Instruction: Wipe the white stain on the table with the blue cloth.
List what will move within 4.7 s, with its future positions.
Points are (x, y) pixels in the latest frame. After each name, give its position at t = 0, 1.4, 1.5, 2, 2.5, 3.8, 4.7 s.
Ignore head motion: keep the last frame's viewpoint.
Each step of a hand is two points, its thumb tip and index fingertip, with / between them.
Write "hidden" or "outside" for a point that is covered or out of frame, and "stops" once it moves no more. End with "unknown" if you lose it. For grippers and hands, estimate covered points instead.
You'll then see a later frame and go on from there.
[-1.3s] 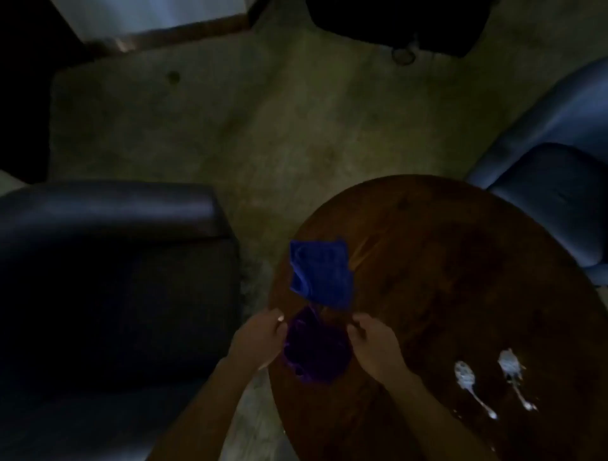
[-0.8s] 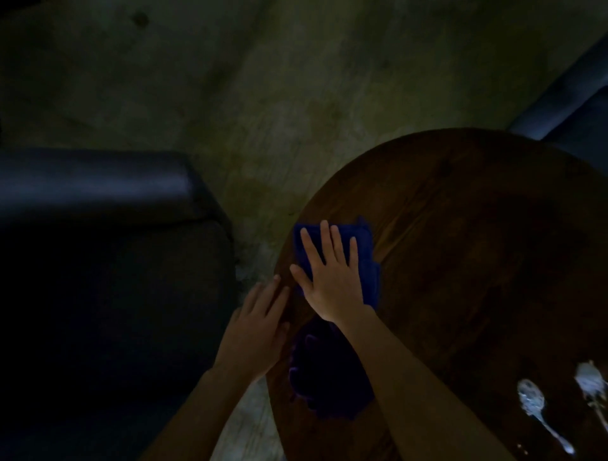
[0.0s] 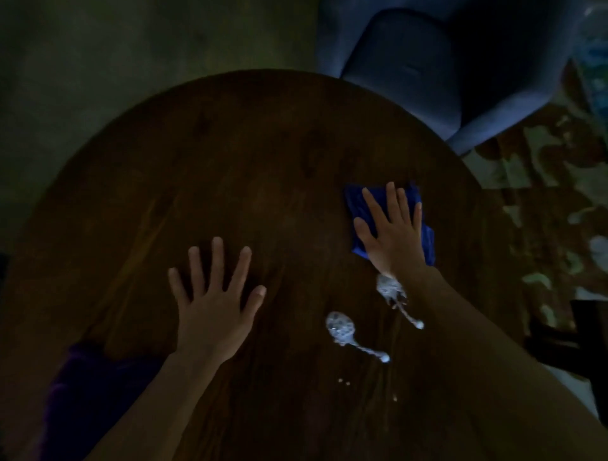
blue cloth: (390, 225) (438, 303) (455, 255) (438, 241) (410, 249) (463, 247) (458, 359)
right hand: (360, 218)/(369, 191) (413, 316)/(403, 277) (430, 251)/(435, 222) (413, 238)/(413, 208) (385, 261)/(371, 231) (439, 241)/(443, 213) (428, 364)/(433, 327)

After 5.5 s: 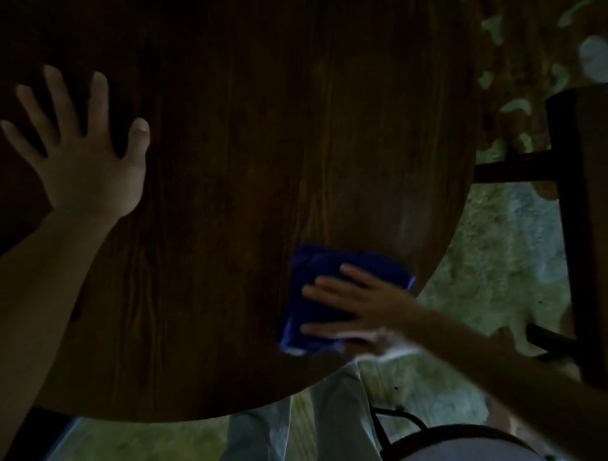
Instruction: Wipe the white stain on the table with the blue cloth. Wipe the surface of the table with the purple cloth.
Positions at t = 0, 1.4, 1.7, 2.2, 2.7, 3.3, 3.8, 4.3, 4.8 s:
blue cloth: (340, 298) (329, 14) (190, 42) outside outside stops
purple cloth: outside outside outside outside outside (135, 243) (106, 68) outside (279, 41)
left hand: (141, 124)/(95, 79) (81, 122)/(74, 93) outside outside outside (17, 240)/outside (119, 213)/(84, 181) (133, 211)/(87, 172) (197, 85)/(171, 40)
right hand: (342, 344)/(303, 318) (271, 19)/outside (100, 50)/outside outside outside (146, 269)/(98, 260) (66, 100)/(49, 63) outside (270, 60)/(249, 27)

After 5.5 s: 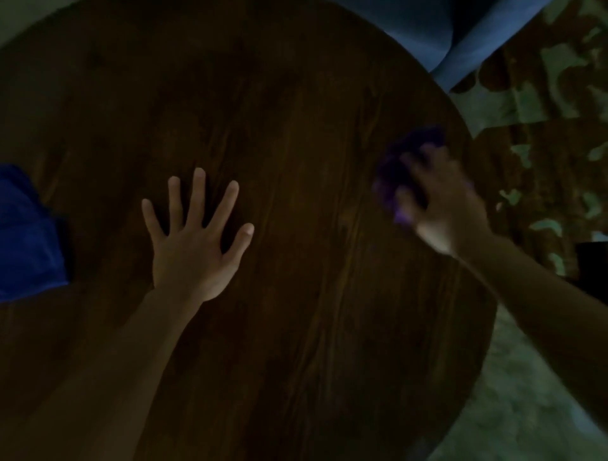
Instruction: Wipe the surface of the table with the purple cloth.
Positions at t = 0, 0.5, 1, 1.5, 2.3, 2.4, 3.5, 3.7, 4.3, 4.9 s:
purple cloth: (418, 178) (341, 330) outside outside (436, 297) (313, 338) (389, 196) (320, 412) (356, 435) (331, 443)
left hand: (248, 226)/(231, 183) (248, 225)/(229, 182) (245, 300)/(235, 257) (246, 301)/(235, 257) (246, 299)/(236, 256) (244, 300)/(234, 257) (202, 260)/(184, 220) (202, 263)/(185, 223) stops
right hand: (397, 191)/(403, 161) (344, 356)/(319, 316) outside outside (402, 290)/(424, 260) (278, 380)/(283, 329) (356, 210)/(365, 183) (299, 258)/(288, 247) (386, 450)/(343, 434) outside/(309, 447)

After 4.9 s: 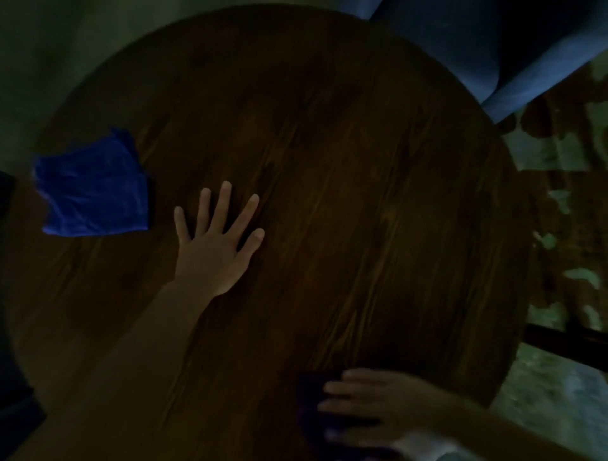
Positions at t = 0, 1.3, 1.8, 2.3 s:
purple cloth: (349, 416) (442, 246) (246, 237) (96, 287)
left hand: (260, 231)/(253, 194) (224, 281)/(223, 242) (66, 316)/(64, 281) (42, 336)/(38, 299)
right hand: (366, 442)/(328, 415) (425, 249)/(436, 225) (213, 249)/(234, 220) (61, 308)/(87, 272)

